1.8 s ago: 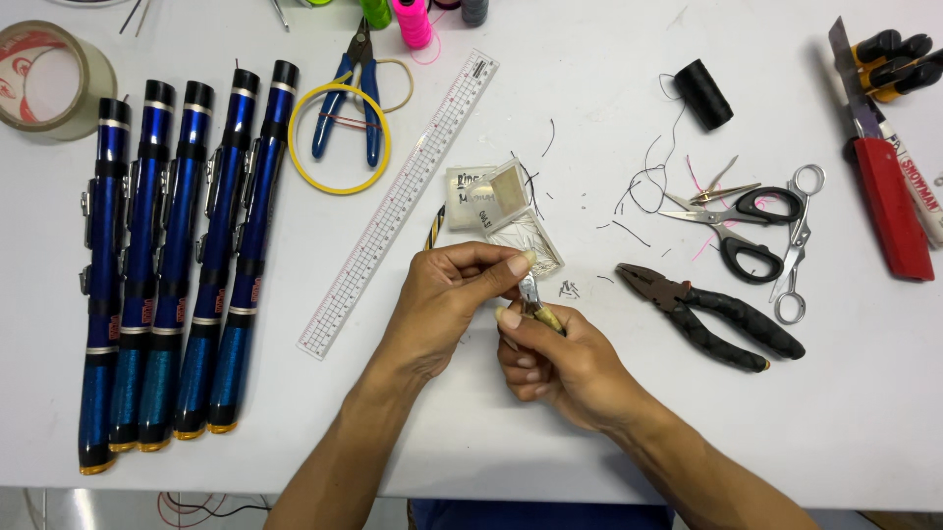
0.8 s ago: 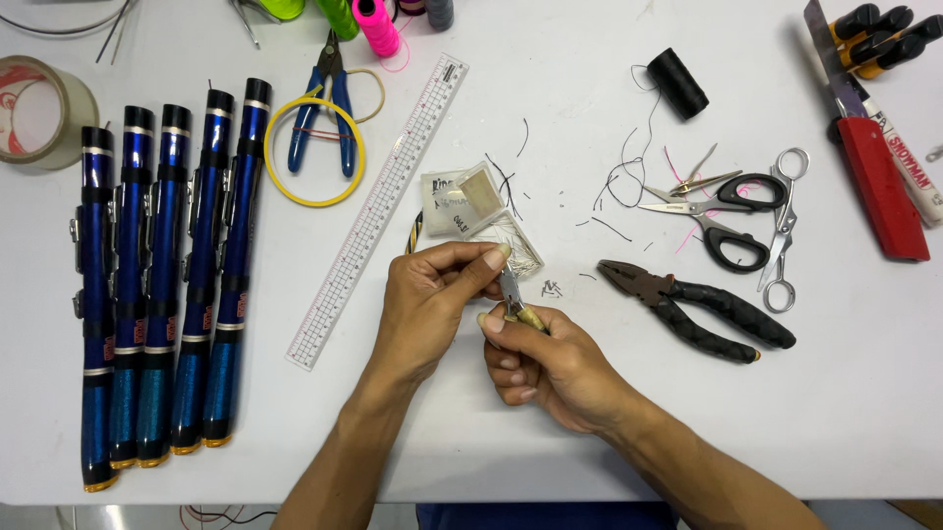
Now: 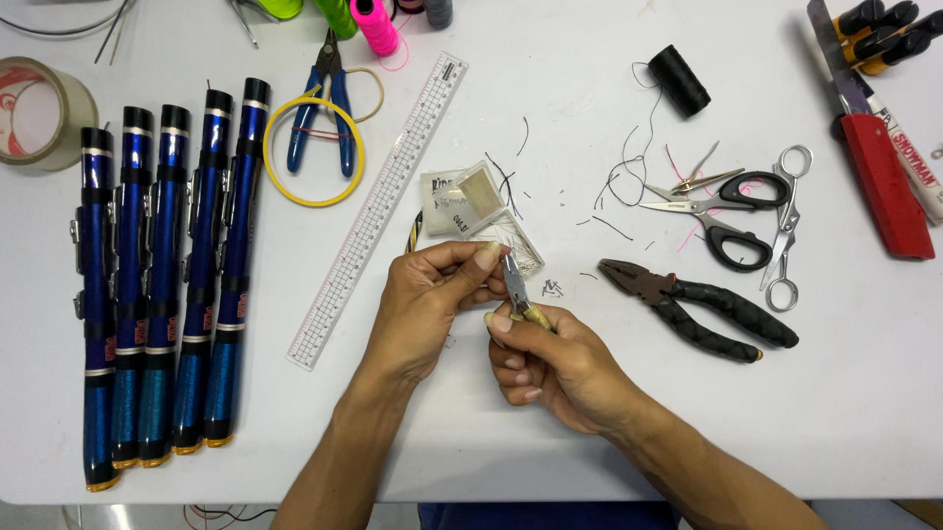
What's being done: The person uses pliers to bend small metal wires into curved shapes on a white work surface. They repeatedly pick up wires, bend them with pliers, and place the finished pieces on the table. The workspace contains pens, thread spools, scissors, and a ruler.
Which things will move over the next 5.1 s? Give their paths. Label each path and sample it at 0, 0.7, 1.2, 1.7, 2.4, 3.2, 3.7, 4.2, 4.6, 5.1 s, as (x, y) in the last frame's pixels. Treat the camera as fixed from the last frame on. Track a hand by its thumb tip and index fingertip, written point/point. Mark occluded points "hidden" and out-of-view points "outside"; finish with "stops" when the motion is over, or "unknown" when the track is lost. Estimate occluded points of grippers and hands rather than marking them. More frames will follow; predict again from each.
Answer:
small pliers with yellow-wrapped handles: (523, 306) (554, 297) (714, 245) stops
tiny metal wire piece: (504, 253) (503, 251) (567, 222) hidden hidden hidden hidden hidden hidden hidden
left hand: (494, 253)/(506, 256) (495, 252)/(502, 253) (554, 220)/(549, 228) (543, 207)/(552, 211) (526, 266)/(554, 228) (510, 295)/(554, 257) (517, 297)/(562, 257) (518, 298)/(560, 260) (523, 300)/(562, 263) (516, 305)/(554, 273)
right hand: (493, 321)/(510, 336) (520, 308)/(525, 329) (661, 241)/(658, 265) (663, 241)/(655, 256) (667, 238)/(659, 256) (663, 244)/(651, 259) stops

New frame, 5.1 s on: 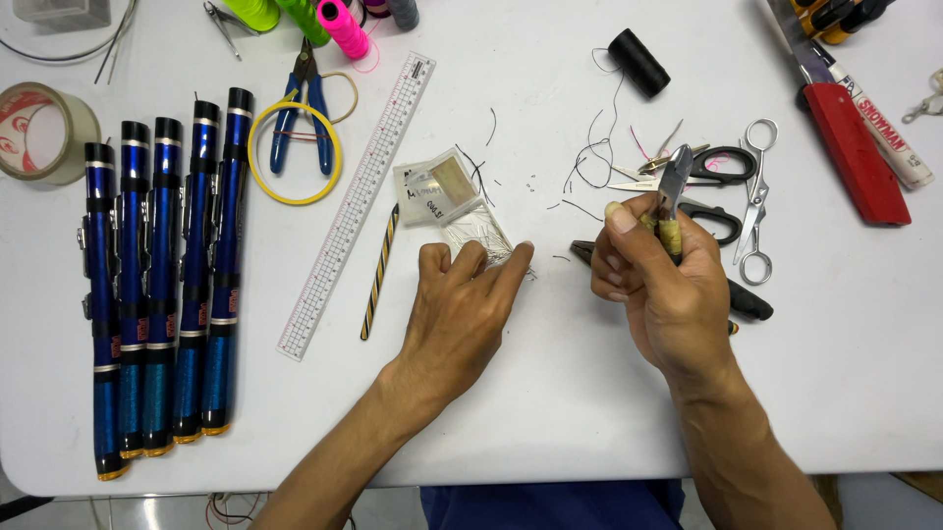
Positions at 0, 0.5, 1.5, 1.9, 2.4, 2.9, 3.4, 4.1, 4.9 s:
small pliers with yellow-wrapped handles: (667, 216) (606, 246) (508, 313) (510, 313) (512, 313) (514, 314) (520, 315) (527, 320) (511, 315)
left hand: (493, 288)/(525, 254) (480, 283)/(471, 243) (474, 290)/(455, 272) (475, 292)/(458, 271) (478, 294)/(458, 271) (479, 293)/(460, 272) (483, 296)/(464, 274) (476, 303)/(460, 281) (484, 271)/(493, 275)
right hand: (615, 213)/(606, 228) (557, 248)/(559, 264) (483, 319)/(489, 339) (486, 315)/(493, 337) (487, 316)/(494, 336) (488, 315)/(495, 334) (494, 311)/(503, 337) (501, 310)/(523, 343) (469, 320)/(510, 353)

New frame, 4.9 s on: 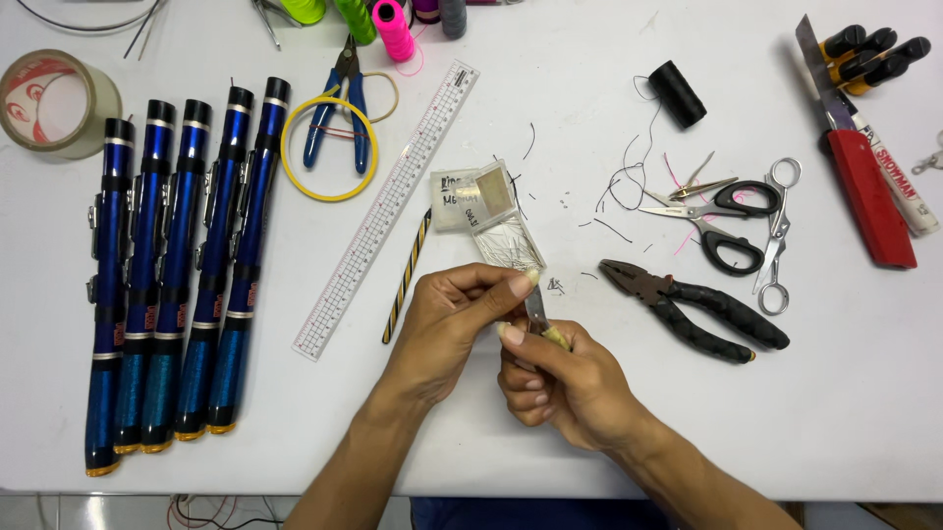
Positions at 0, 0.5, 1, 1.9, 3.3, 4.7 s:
small pliers with yellow-wrapped handles: (545, 328) (531, 309) (528, 310) (521, 305) (520, 310) (748, 287)
tiny metal wire piece: (535, 281) (522, 266) (518, 267) (514, 263) (511, 264) hidden
left hand: (525, 283)/(530, 287) (518, 262)/(521, 268) (516, 261)/(517, 272) (512, 255)/(521, 246) (511, 257)/(512, 256) (558, 209)/(567, 211)
right hand: (503, 330)/(542, 366) (488, 312)/(526, 341) (481, 318)/(524, 334) (488, 318)/(504, 333) (480, 323)/(503, 339) (698, 276)/(692, 297)

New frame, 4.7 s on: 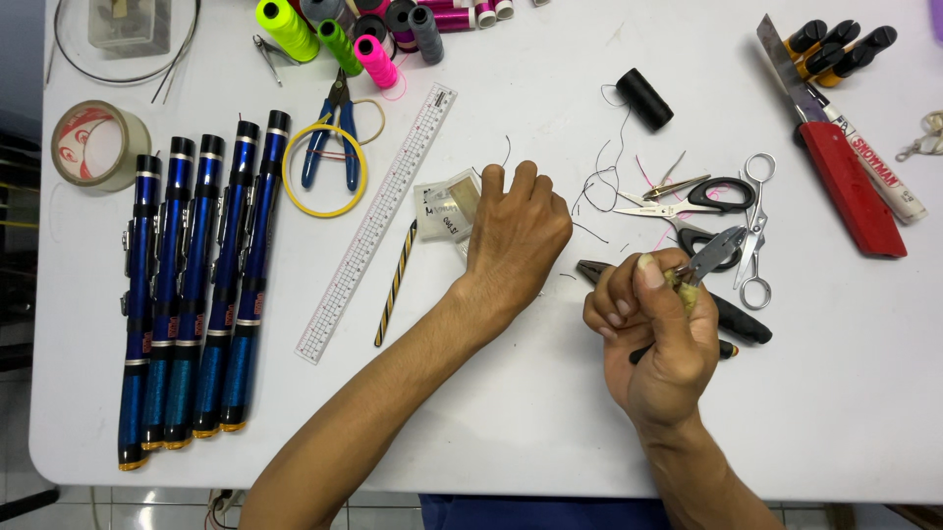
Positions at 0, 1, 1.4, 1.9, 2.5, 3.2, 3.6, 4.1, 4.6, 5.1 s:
small pliers with yellow-wrapped handles: (693, 275) (693, 271) (693, 272) (695, 272) (691, 273) (681, 270) (600, 281) (517, 311) (500, 316) (501, 314)
tiny metal wire piece: hidden hidden hidden hidden hidden hidden (507, 275) (472, 270) stops
left hand: (535, 213)/(541, 214) (528, 222)/(534, 213) (524, 218)/(530, 216) (500, 276)/(525, 252) (503, 291)/(537, 264) (514, 289)/(532, 261) (503, 281)/(504, 252) (467, 276)/(454, 247) (459, 284)/(440, 248) (461, 286)/(448, 248)
right hand: (646, 267)/(642, 288) (647, 264)/(641, 279) (647, 264)/(642, 281) (648, 260)/(645, 280) (648, 261)/(644, 279) (637, 261)/(632, 278) (562, 280)/(547, 283) (488, 309)/(473, 289) (472, 311)/(464, 310) (475, 312)/(471, 317)

